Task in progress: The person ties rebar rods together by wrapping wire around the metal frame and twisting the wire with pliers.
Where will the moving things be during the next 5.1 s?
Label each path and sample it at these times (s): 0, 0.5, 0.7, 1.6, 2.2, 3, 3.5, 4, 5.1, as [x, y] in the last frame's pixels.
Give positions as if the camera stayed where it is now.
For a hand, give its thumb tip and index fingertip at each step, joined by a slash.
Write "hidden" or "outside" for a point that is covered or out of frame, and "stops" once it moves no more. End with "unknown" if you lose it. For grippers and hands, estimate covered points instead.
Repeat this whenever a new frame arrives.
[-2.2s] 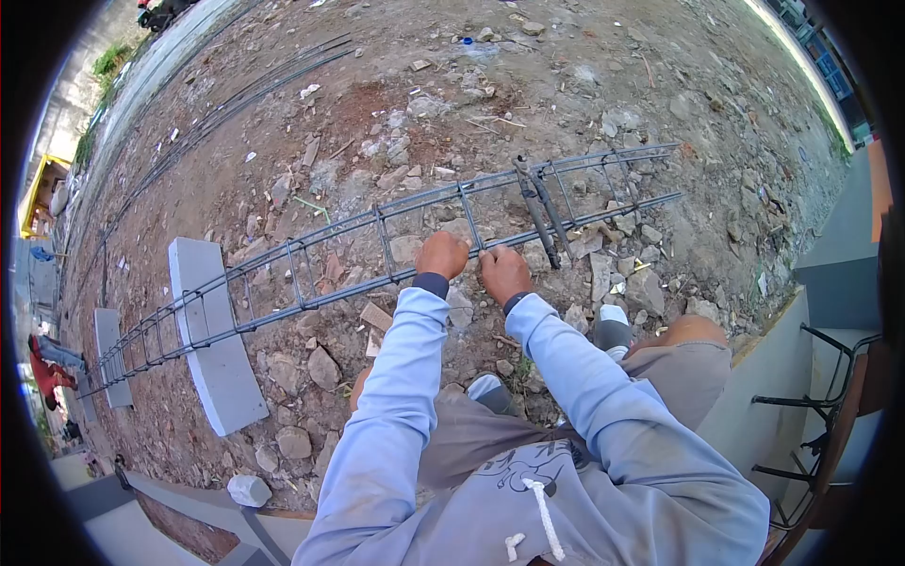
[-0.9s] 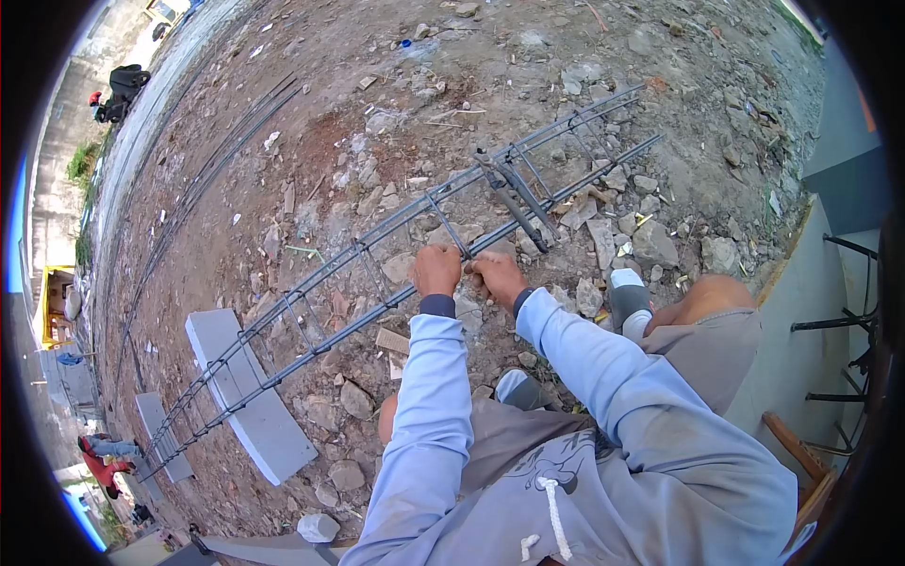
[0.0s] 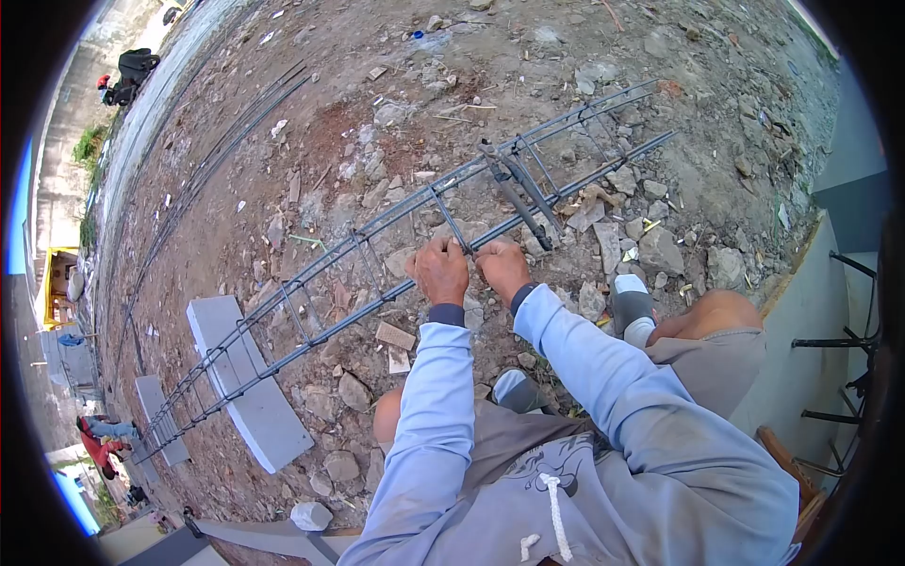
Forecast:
dark metal pliers: [519, 191] [519, 191] [519, 191] [519, 191] [519, 191] [526, 190] [510, 207] [511, 247] [524, 297]
left hand: [455, 242]/[450, 247] [456, 251]/[450, 249] [464, 263]/[463, 256] [458, 252]/[454, 252] [453, 263]/[459, 251] [464, 269]/[476, 269] [467, 252]/[483, 250] [464, 255]/[479, 254] [475, 257]/[492, 253]
right hand: [479, 259]/[476, 259] [471, 250]/[469, 263] [472, 252]/[468, 265] [477, 296]/[482, 295] [488, 241]/[497, 240] [539, 231]/[551, 212] [534, 253]/[511, 214] [549, 275]/[509, 238] [514, 320]/[522, 331]

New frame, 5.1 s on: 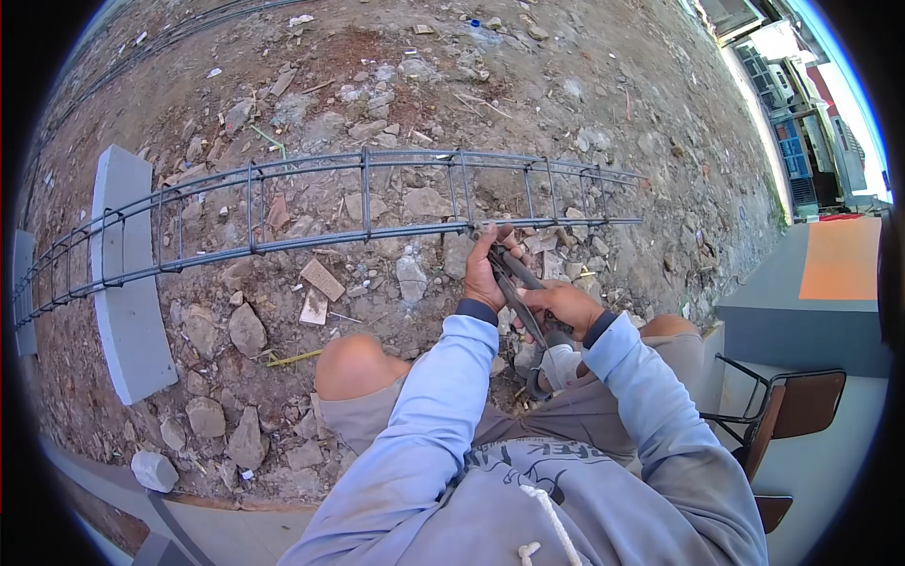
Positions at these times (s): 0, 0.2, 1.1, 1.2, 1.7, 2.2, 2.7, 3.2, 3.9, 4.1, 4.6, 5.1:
dark metal pliers: [515, 280] [515, 275] [542, 252] [535, 246] [538, 226] [533, 210] [544, 218] [533, 217] stops
left hand: [489, 225]/[506, 229] [492, 220]/[500, 227] [495, 214]/[522, 215] [492, 212]/[518, 212] [499, 207]/[522, 207] [513, 203]/[527, 205] [512, 198]/[528, 189] [494, 194]/[517, 198] stops
right hand: [520, 293]/[516, 308] [527, 288]/[538, 277] [554, 272]/[563, 261] [553, 287]/[565, 234] [577, 237]/[575, 218] [571, 208]/[565, 198] [571, 230]/[585, 236] [575, 228]/[573, 186] [579, 223]/[582, 213] [575, 225]/[584, 220] [567, 233]/[565, 188] [573, 223]/[573, 205]

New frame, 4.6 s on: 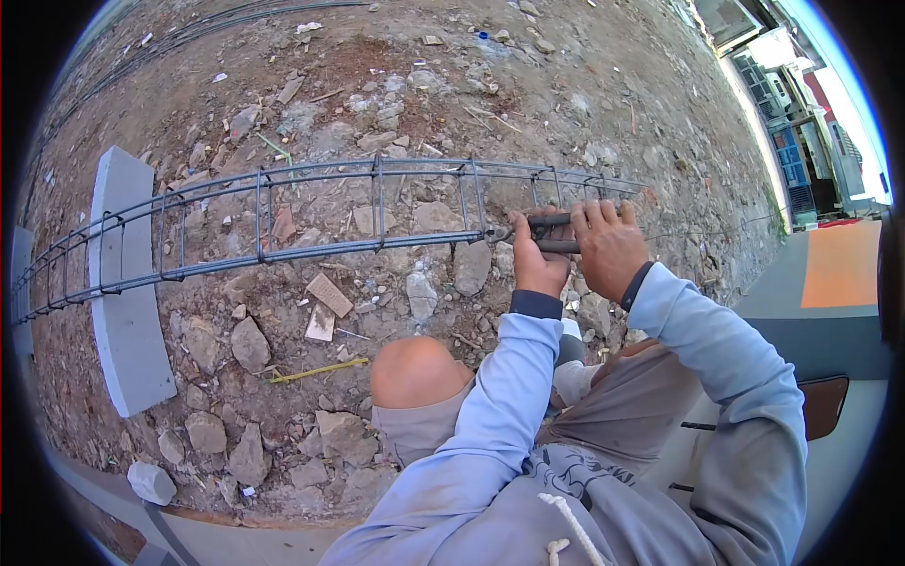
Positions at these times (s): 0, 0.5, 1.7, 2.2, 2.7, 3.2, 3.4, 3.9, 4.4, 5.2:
dark metal pliers: [546, 232] [546, 230] [527, 203] [539, 150] [462, 184] [444, 186] [443, 200] stops
thin tie wire: [491, 235] [491, 234] [551, 212] [582, 206] [460, 210] [360, 201] [382, 223] [393, 252] [386, 242] [385, 241]
left hand: [511, 213]/[536, 212] [512, 214]/[539, 215] [552, 204]/[537, 192] [584, 201]/[572, 198] [453, 198]/[462, 212] [344, 185]/[363, 200] [385, 197]/[399, 216] [380, 243]/[374, 237] [383, 232]/[385, 212] [382, 229]/[384, 237]
right hand: [587, 249]/[585, 204] [590, 238]/[590, 221] [606, 207]/[568, 211] [600, 160]/[573, 159] [494, 203]/[504, 173] [398, 213]/[426, 184] [371, 254]/[384, 233] [403, 274]/[397, 266] [391, 250]/[385, 243] [383, 253]/[387, 255]

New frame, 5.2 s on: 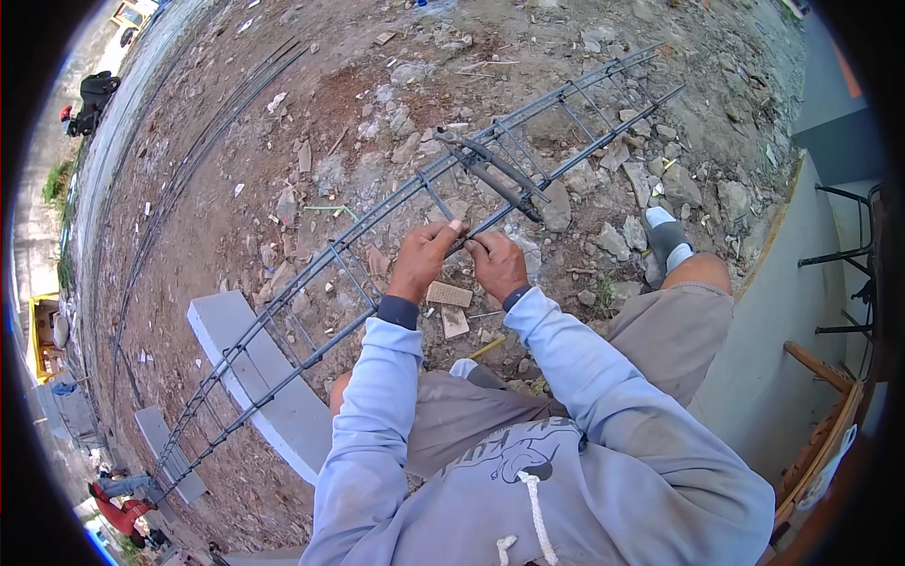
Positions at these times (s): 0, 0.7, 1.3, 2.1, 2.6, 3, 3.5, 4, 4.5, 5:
left hand: [457, 229]/[462, 232] [469, 250]/[453, 242] [465, 248]/[449, 244] [457, 237]/[463, 246] [451, 233]/[455, 234] [453, 234]/[455, 230] [457, 257]/[470, 242] [450, 233]/[453, 230] [458, 235]/[452, 246] [462, 236]/[453, 246]
right hand: [469, 245]/[473, 243] [473, 244]/[478, 246] [463, 237]/[477, 252] [466, 237]/[476, 245] [464, 236]/[476, 245] [465, 238]/[475, 246] [471, 249]/[472, 249] [480, 271]/[481, 266] [466, 262]/[470, 256] [477, 228]/[485, 224]

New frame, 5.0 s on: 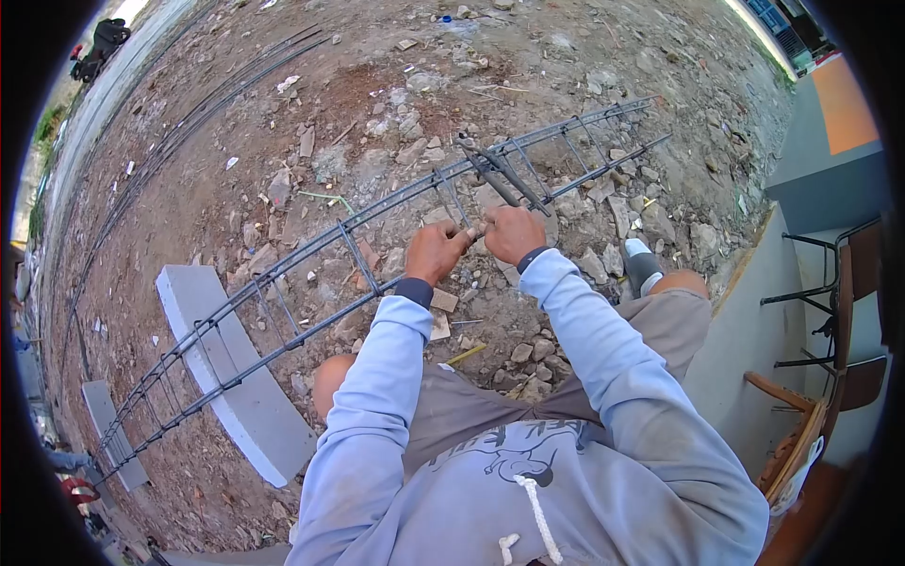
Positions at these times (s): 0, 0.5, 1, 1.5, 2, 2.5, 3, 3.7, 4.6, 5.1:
dark metal pliers: [502, 174] [502, 174] [491, 170] [518, 222] [527, 257] [519, 263] [526, 276] [539, 264] [538, 272] [528, 279]
left hand: [471, 234]/[457, 244] [474, 231]/[459, 242] [458, 229]/[452, 228] [474, 249]/[479, 245] [473, 251]/[479, 245] [470, 249]/[481, 252] [499, 231]/[513, 237] [506, 226]/[523, 242] [506, 232]/[519, 244] [500, 236]/[520, 240]
right hand: [486, 228]/[492, 226] [472, 257]/[475, 271] [502, 199]/[520, 182] [545, 251]/[537, 238] [561, 288]/[535, 237] [532, 295]/[543, 277] [526, 309]/[555, 283] [566, 286]/[568, 270] [562, 298]/[568, 274] [532, 311]/[546, 313]

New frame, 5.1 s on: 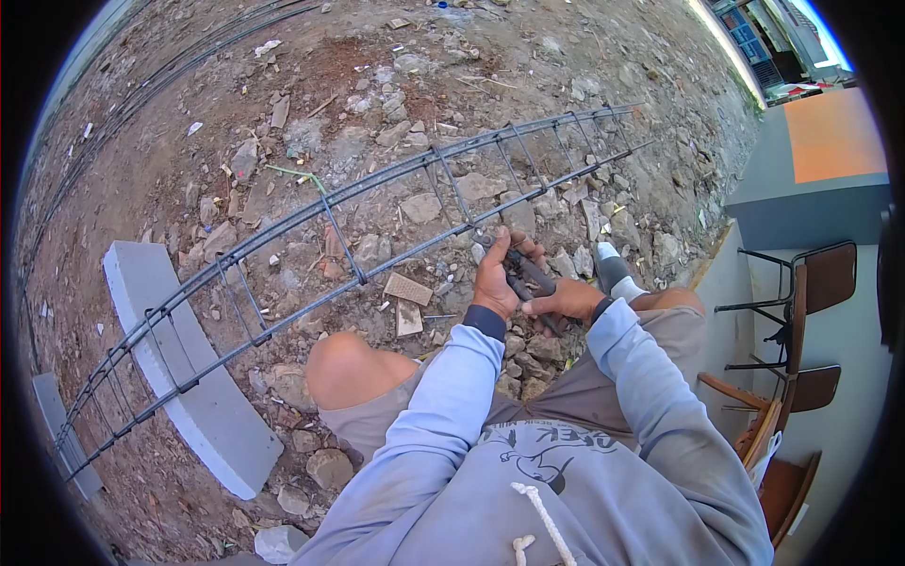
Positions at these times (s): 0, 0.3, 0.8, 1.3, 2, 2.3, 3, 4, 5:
dark metal pliers: [525, 276] [525, 277] [512, 278] [518, 281] [504, 295] [503, 296] [494, 283] [492, 294] [446, 194]
thin tie wire: [477, 232] [476, 234] [471, 231] [476, 232] [473, 234] [475, 230] [467, 235] [478, 243] [394, 280]
left hand: [501, 230]/[519, 235] [497, 228]/[511, 247] [506, 232]/[508, 247] [503, 231]/[508, 250] [492, 231]/[500, 238] [496, 230]/[497, 260] [490, 231]/[488, 245] [483, 247]/[472, 256] [387, 271]/[388, 279]
right hand: [529, 308]/[537, 310] [531, 310]/[558, 276] [508, 315]/[515, 317] [520, 317]/[540, 290] [498, 321]/[502, 333] [500, 320]/[514, 305] [488, 317]/[503, 300] [484, 312]/[477, 304] [414, 292]/[411, 271]

